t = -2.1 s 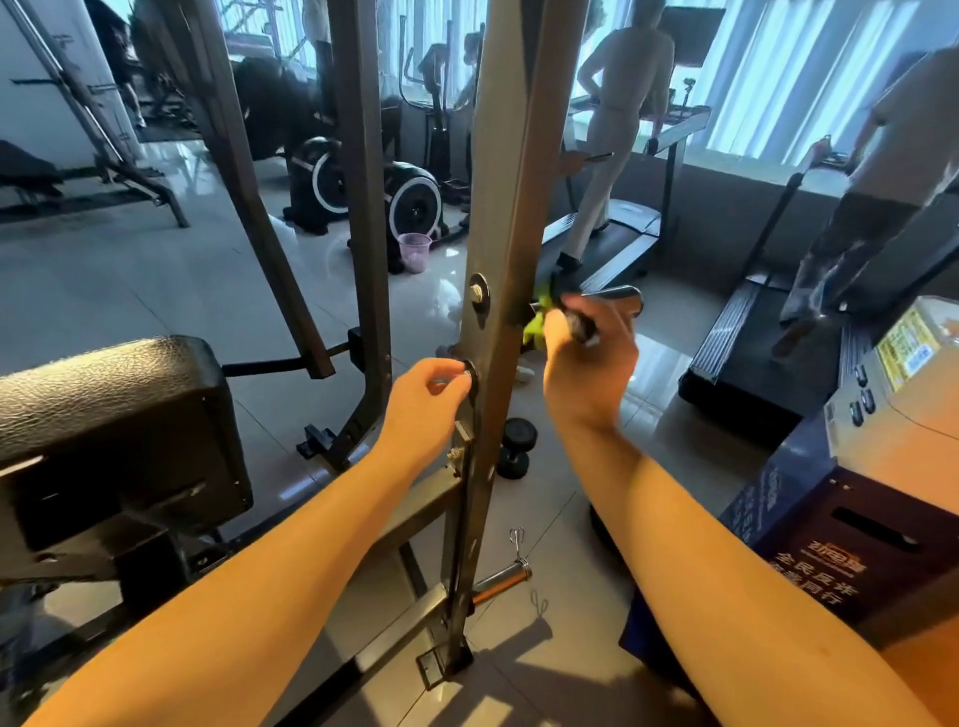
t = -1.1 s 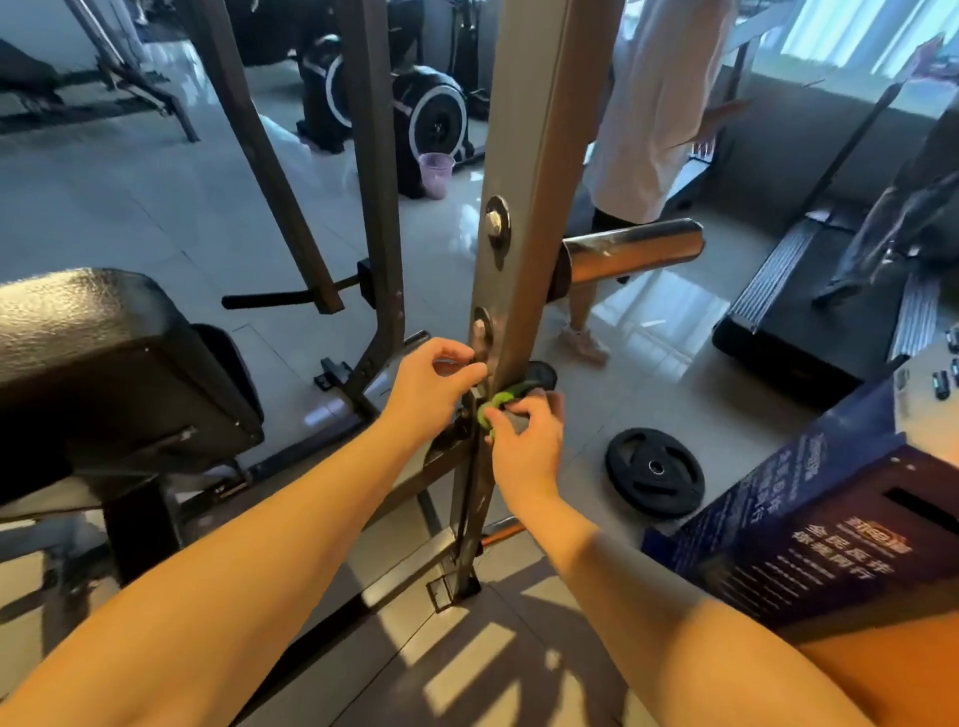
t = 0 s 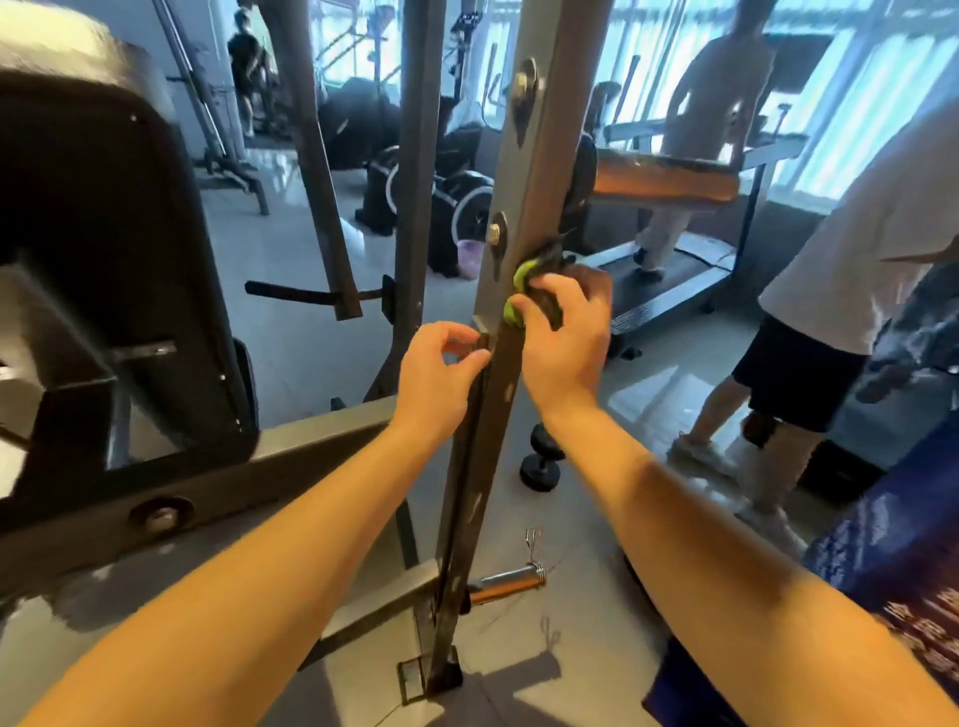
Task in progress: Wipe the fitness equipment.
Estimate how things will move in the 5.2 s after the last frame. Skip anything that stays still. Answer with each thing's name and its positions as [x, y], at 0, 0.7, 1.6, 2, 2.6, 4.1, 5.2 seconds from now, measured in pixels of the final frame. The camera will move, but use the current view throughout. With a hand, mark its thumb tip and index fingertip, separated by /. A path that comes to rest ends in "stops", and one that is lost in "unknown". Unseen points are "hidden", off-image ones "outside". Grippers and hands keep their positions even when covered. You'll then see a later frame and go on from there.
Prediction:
green and dark gray cleaning cloth: [533, 288] [518, 367] [517, 339] [486, 475] [477, 510] [474, 537] [445, 623]
left hand: [483, 350]/[474, 338] [473, 401]/[478, 404] [468, 453]/[476, 445] [458, 482]/[456, 481] [452, 496]/[452, 486] [447, 513]/[449, 506] [442, 622]/[446, 582]
right hand: [524, 299]/[530, 288] [523, 390]/[513, 367] [519, 348]/[511, 329] [487, 478]/[481, 485] [477, 514]/[469, 518] [474, 535]/[465, 541] [449, 602]/[459, 592]

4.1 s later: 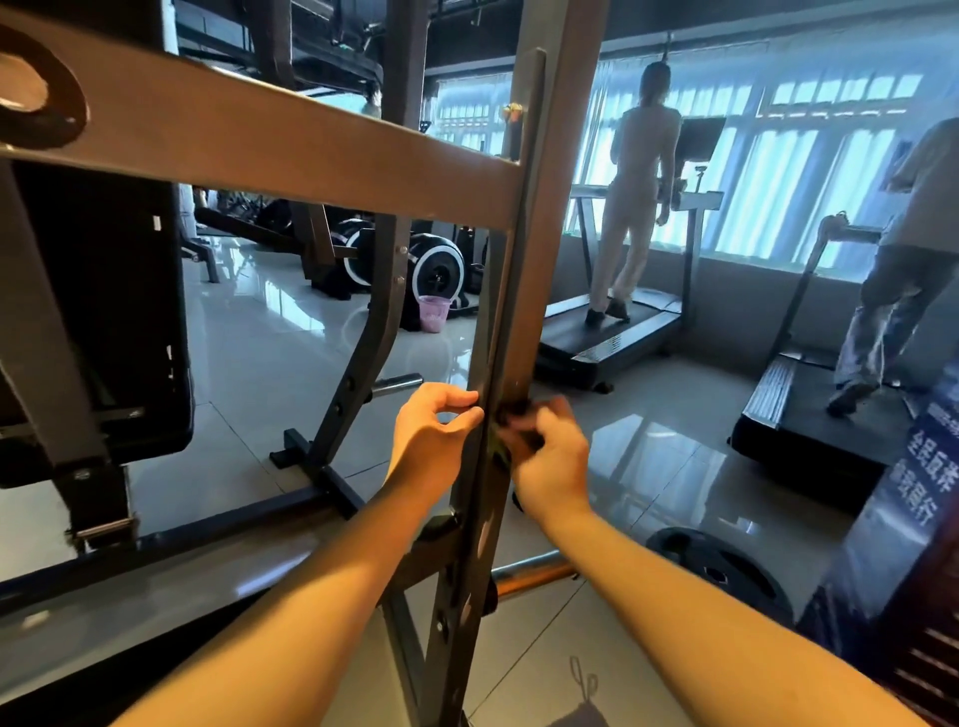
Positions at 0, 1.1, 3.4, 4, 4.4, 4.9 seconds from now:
green and dark gray cleaning cloth: [515, 429] [485, 564] [479, 547] [474, 606] [482, 554] [494, 479]
left hand: [474, 405]/[476, 395] [483, 551]/[481, 498] [464, 492]/[455, 474] stops
right hand: [513, 433]/[506, 429] [486, 536]/[496, 527] [492, 530]/[498, 536] [483, 599]/[482, 592] unknown

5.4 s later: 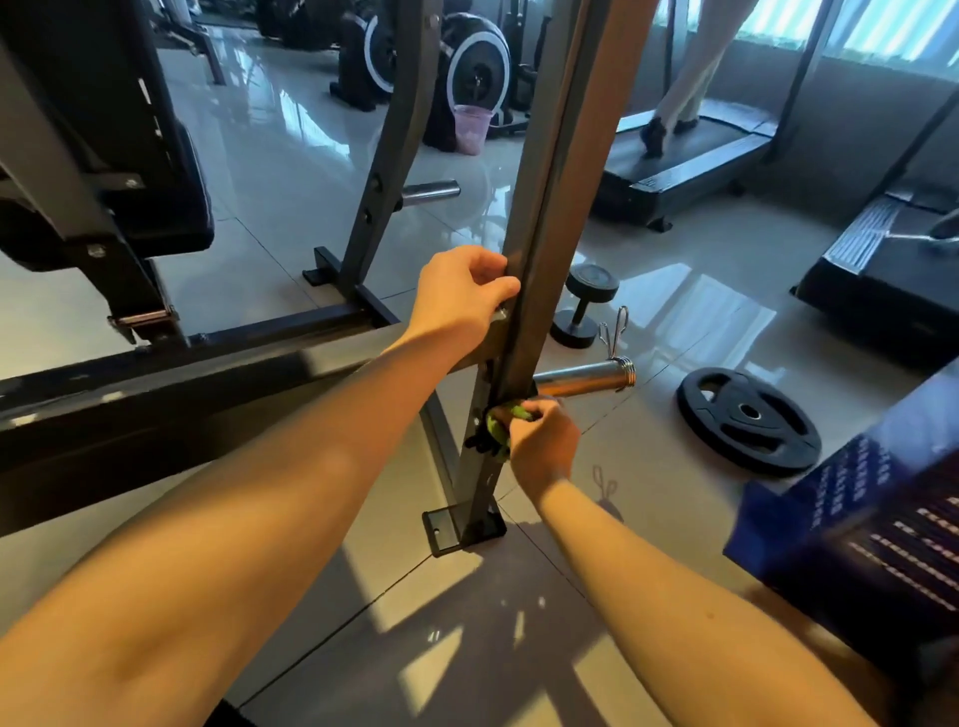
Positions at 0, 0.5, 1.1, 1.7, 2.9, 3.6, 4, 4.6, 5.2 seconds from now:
green and dark gray cleaning cloth: [502, 426] [521, 460] [523, 396] [507, 441] [498, 448] [467, 523] [487, 483] [501, 487] [618, 218]
left hand: [515, 273]/[502, 253] [509, 450]/[508, 444] [467, 416]/[470, 411] [478, 415]/[477, 410] [481, 415]/[475, 409] [478, 421]/[476, 414] [478, 422]/[476, 415] [477, 423]/[475, 419] [583, 271]/[524, 233]
right hand: [513, 414]/[512, 411] [526, 452]/[536, 433] [516, 391]/[534, 388] [510, 434]/[519, 431] [500, 439]/[505, 436] [483, 502]/[483, 502] [499, 477]/[498, 474] [499, 484]/[502, 473] [608, 184]/[620, 195]

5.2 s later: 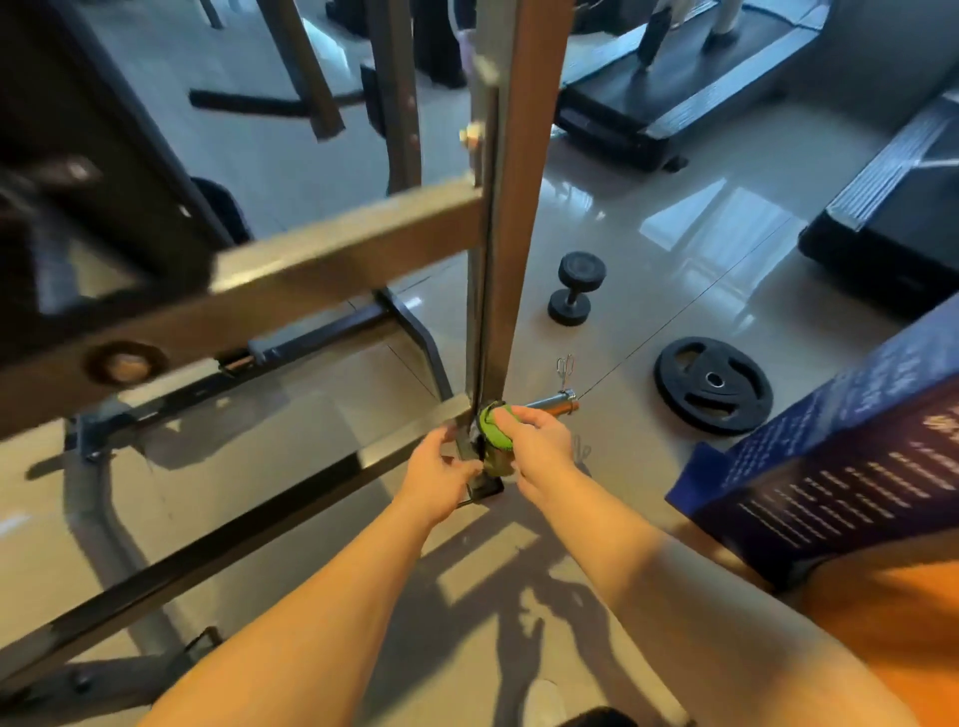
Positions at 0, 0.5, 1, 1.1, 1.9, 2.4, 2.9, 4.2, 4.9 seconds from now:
green and dark gray cleaning cloth: [496, 430] [451, 363] hidden hidden hidden outside outside outside outside
left hand: [475, 467]/[456, 429] [433, 356]/[409, 371] unknown
right hand: [491, 414]/[501, 412] [468, 221]/[451, 291] unknown

